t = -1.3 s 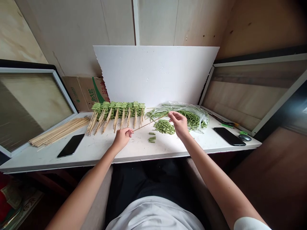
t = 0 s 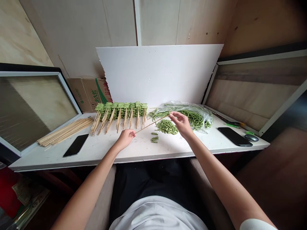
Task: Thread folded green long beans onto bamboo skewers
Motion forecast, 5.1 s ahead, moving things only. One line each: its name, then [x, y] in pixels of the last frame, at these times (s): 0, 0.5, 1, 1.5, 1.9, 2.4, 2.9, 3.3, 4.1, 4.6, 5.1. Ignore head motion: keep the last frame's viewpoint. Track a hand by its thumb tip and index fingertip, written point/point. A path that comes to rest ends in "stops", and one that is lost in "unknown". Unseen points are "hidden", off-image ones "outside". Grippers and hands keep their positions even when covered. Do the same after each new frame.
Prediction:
bamboo skewer: [152, 124] [152, 125] [152, 125] [151, 123] [152, 123] [154, 124] [153, 123] [154, 123] [147, 121] [142, 121] [149, 120]
green bean piece: [170, 114] [171, 115] [169, 115] [169, 116] [168, 115] [163, 120] [163, 119] [161, 121] [153, 116] [149, 116] [153, 117]
green bean piece: hidden hidden hidden hidden hidden hidden hidden hidden hidden [156, 136] [169, 117]
left hand: [135, 133]/[135, 138] [136, 133]/[135, 135] [136, 134]/[136, 138] [132, 131]/[133, 132] [134, 131]/[135, 136] [137, 132]/[138, 137] [137, 132]/[138, 135] [136, 131]/[138, 134] [136, 129]/[137, 133] [132, 128]/[134, 129] [133, 127]/[134, 127]
right hand: [170, 115]/[169, 115] [170, 114]/[170, 116] [169, 115]/[168, 116] [169, 114]/[169, 116] [168, 116]/[167, 116] [162, 119]/[163, 121] [163, 118]/[164, 121] [162, 119]/[163, 123] [165, 118]/[160, 119] [154, 138]/[155, 138] [170, 117]/[168, 117]

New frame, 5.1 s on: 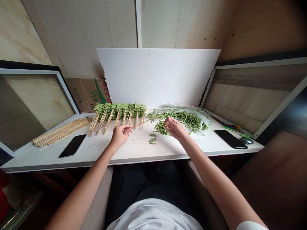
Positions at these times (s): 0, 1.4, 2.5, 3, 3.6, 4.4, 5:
green bean piece: [167, 119] [170, 117] [168, 117] [168, 114] [166, 115] [167, 115] [170, 112]

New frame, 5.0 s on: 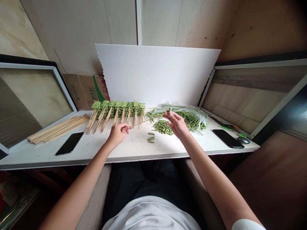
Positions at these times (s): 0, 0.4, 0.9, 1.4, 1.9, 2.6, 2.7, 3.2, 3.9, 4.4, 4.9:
left hand: [128, 126]/[131, 129] [128, 127]/[130, 130] [127, 126]/[130, 129] [126, 127]/[130, 129] [124, 129]/[131, 128] [129, 127]/[131, 130] [131, 127]/[132, 127] [128, 127]/[131, 129] [121, 124]/[127, 125] [121, 127]/[128, 127] [128, 127]/[130, 131]

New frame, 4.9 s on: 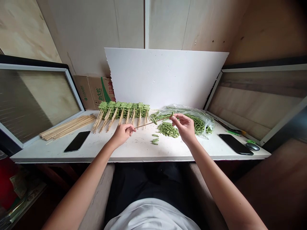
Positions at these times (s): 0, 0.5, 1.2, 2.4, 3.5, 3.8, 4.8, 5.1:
green bean piece: [173, 115] [171, 116] [164, 122] [169, 114] [174, 112] stops
right hand: [172, 118]/[171, 117] [170, 118]/[171, 118] [163, 123]/[163, 124] [170, 117]/[168, 116] [174, 115]/[172, 113] stops

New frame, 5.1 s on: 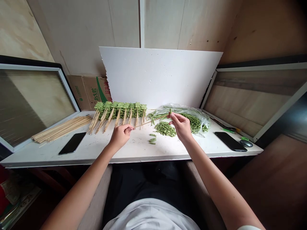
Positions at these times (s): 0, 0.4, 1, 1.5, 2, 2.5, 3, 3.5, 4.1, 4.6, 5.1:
green bean piece: [170, 112] [171, 112] [170, 113] [168, 114] [169, 112] [157, 119] [150, 117] [150, 118] [152, 119] [152, 120] [154, 120]
green bean piece: hidden hidden hidden hidden hidden hidden hidden hidden [154, 136] [160, 128] [170, 117]
left hand: [131, 128]/[134, 130] [130, 128]/[134, 129] [130, 128]/[133, 130] [134, 130]/[135, 135] [137, 129]/[135, 131] [135, 127]/[136, 131] [133, 127]/[133, 130] [133, 129]/[133, 132] [133, 129]/[132, 131] [133, 128]/[133, 129] [136, 129]/[135, 129]
right hand: [171, 115]/[169, 114] [171, 114]/[170, 114] [170, 115]/[169, 115] [169, 117]/[168, 115] [169, 115]/[168, 114] [159, 122]/[157, 120] [172, 120]/[172, 120] [172, 125]/[173, 128] [155, 138]/[152, 138] [157, 129]/[157, 128] [172, 116]/[169, 117]

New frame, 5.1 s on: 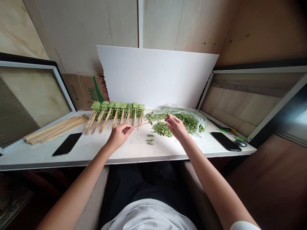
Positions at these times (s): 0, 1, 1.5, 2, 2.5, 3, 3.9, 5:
green bean piece: [168, 117] [168, 118] [166, 119] [165, 119] [162, 120] [161, 120] [158, 123] [151, 124]
left hand: [134, 129]/[133, 129] [133, 129]/[133, 131] [133, 129]/[132, 131] [132, 130]/[131, 132] [128, 128]/[129, 131] [124, 130]/[128, 131] [121, 130]/[127, 130] [123, 130]/[130, 130]
right hand: [169, 116]/[166, 117] [169, 117]/[168, 117] [167, 119]/[167, 119] [165, 120]/[165, 119] [163, 120]/[162, 120] [161, 121]/[161, 120] [159, 120]/[159, 123] [151, 126]/[150, 127]

